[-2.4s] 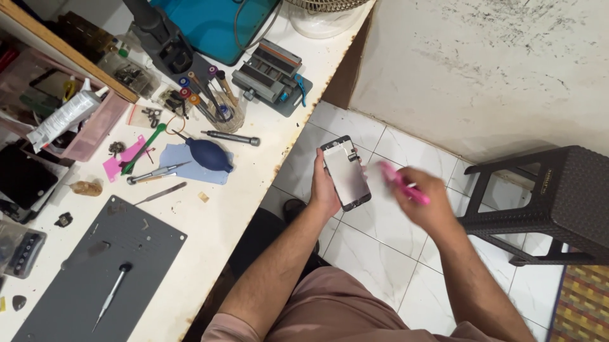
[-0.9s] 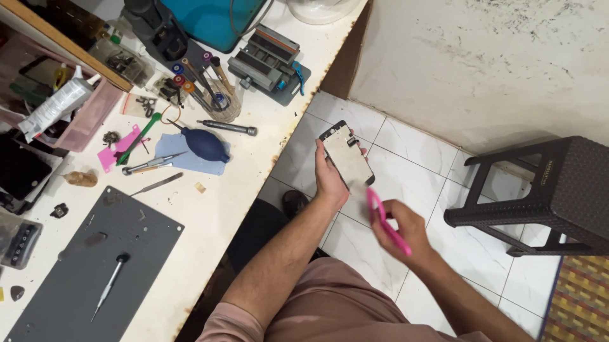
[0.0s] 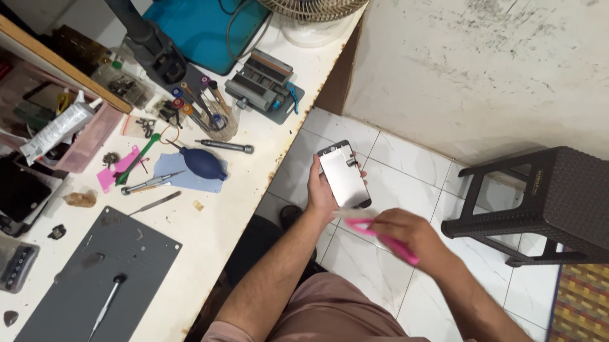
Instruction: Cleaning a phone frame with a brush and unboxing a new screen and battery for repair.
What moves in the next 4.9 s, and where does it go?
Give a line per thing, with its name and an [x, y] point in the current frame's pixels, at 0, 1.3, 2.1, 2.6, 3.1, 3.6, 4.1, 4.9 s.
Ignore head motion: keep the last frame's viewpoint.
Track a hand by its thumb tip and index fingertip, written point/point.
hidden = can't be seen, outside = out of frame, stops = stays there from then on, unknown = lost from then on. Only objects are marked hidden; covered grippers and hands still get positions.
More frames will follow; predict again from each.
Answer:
phone screen frame with silver backplate: [344, 176] [362, 212] [325, 215] [155, 270] outside outside outside [26, 300]
pink hand brush: [366, 226] [394, 164] [391, 156] [254, 188] [165, 249] [130, 281] [45, 339] [45, 339]
left hand: [317, 152]/[352, 155] [381, 204]/[391, 213] [304, 179]/[344, 186] [106, 263]/[154, 234] outside outside/[47, 321] outside/[78, 337] [56, 302]/[38, 291]
right hand: [382, 232]/[374, 225] [390, 181]/[398, 160] [391, 165]/[397, 148] [268, 192]/[268, 181] [169, 230]/[166, 210] [141, 251]/[130, 231] [92, 330]/outside outside/[26, 299]

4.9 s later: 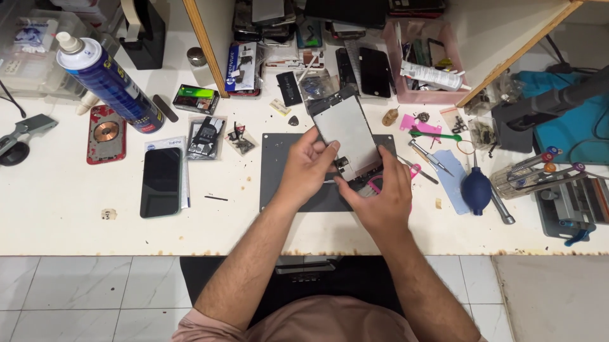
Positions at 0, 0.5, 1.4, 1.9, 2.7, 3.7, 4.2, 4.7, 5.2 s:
phone screen frame with silver backplate: [346, 137] [345, 140] [345, 146] [343, 149] [371, 58] [365, 61] [369, 69] stops
pink hand brush: [377, 182] [377, 182] [377, 182] [377, 182] [377, 182] [377, 182] [377, 182] [377, 182] [399, 195]
left hand: [332, 149]/[332, 133] [333, 148]/[334, 133] [337, 151]/[342, 139] [335, 154]/[340, 142] [263, 214]/[262, 209] [263, 215]/[263, 208] [262, 215]/[262, 208] [266, 217]/[265, 209] [287, 207]/[286, 202]
right hand: [338, 181]/[380, 148] [343, 187]/[374, 153] [341, 193]/[368, 159] [330, 191]/[364, 151] [357, 79]/[381, 87] [352, 78]/[378, 85] [397, 167]/[407, 153] [406, 205]/[413, 201] [407, 198]/[406, 195]

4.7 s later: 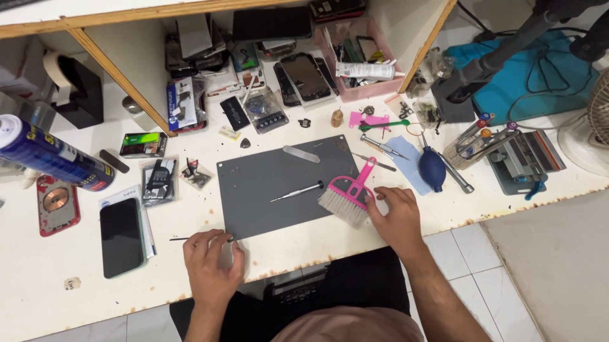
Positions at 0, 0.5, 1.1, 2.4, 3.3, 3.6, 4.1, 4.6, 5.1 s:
pink hand brush: [348, 194] [348, 192] [391, 192] stops
left hand: [233, 242]/[230, 235] [250, 228]/[249, 223] [295, 193]/[297, 186] [275, 196]/[276, 189] [276, 195]/[277, 188] [275, 195]/[278, 191] [277, 193]/[277, 192] [255, 200]/[252, 194] [101, 274]/[66, 273]
right hand: [368, 197]/[374, 191] [370, 189]/[370, 187] [413, 189]/[415, 182] [355, 278]/[350, 273] [312, 253]/[310, 241] [319, 268]/[317, 246] [324, 294]/[322, 287] [320, 219]/[324, 217] [330, 198]/[334, 188]

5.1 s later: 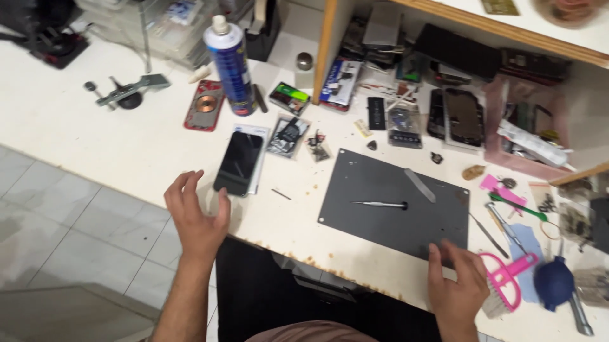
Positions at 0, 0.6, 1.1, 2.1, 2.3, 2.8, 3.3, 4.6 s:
left hand: [222, 189]/[204, 173] [251, 176]/[222, 149] [279, 210]/[275, 194] [274, 205]/[271, 194] [273, 205]/[271, 195] stops
right hand: [433, 246]/[444, 240] [402, 245]/[410, 235] [401, 247]/[408, 236] [398, 244]/[403, 234] [412, 213]/[420, 202] [402, 76]/[399, 77] [381, 67]/[389, 63] [385, 75]/[389, 70]

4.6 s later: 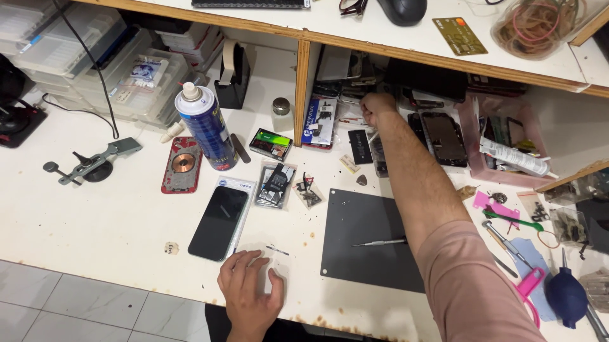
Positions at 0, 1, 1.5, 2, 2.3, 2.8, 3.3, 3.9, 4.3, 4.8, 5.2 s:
right hand: [361, 106]/[364, 101] [367, 96]/[367, 94] [367, 95]/[369, 93] [364, 94]/[367, 92] [365, 93]/[365, 91] [369, 95]/[371, 88] [367, 89]/[369, 89] [370, 95]/[372, 91] [368, 98]/[372, 93] [365, 96]/[367, 95] [363, 90]/[364, 95]

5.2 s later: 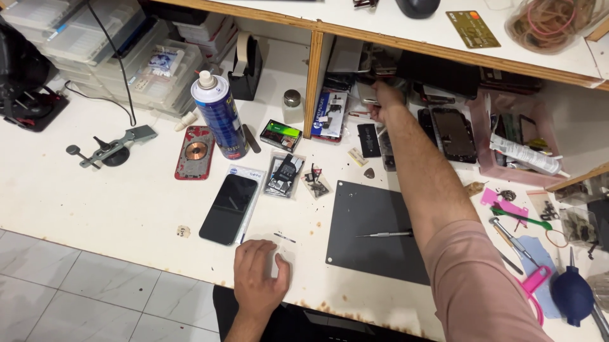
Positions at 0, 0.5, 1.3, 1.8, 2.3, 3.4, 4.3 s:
pink hand brush: [531, 290] [531, 290] [531, 290] [531, 290] [531, 290] [541, 271] [142, 208]
silver precision screwdriver with black cap: [387, 235] [387, 235] [387, 235] [387, 236] [488, 225] [491, 248] [491, 248]
white translucent part packet: [367, 94] [378, 95] [411, 195] [363, 181] [371, 189] [387, 204] [384, 198]
left hand: [274, 255]/[275, 248] [275, 256]/[275, 249] [388, 198]/[399, 199] [353, 166]/[380, 174] [355, 171]/[384, 178] [375, 187]/[405, 198] [373, 177]/[401, 193]
right hand: [372, 86]/[373, 91] [389, 94]/[388, 95] [430, 199]/[423, 188] [401, 236]/[396, 223] [487, 231]/[487, 224] [559, 263]/[554, 272] [167, 200]/[176, 178]

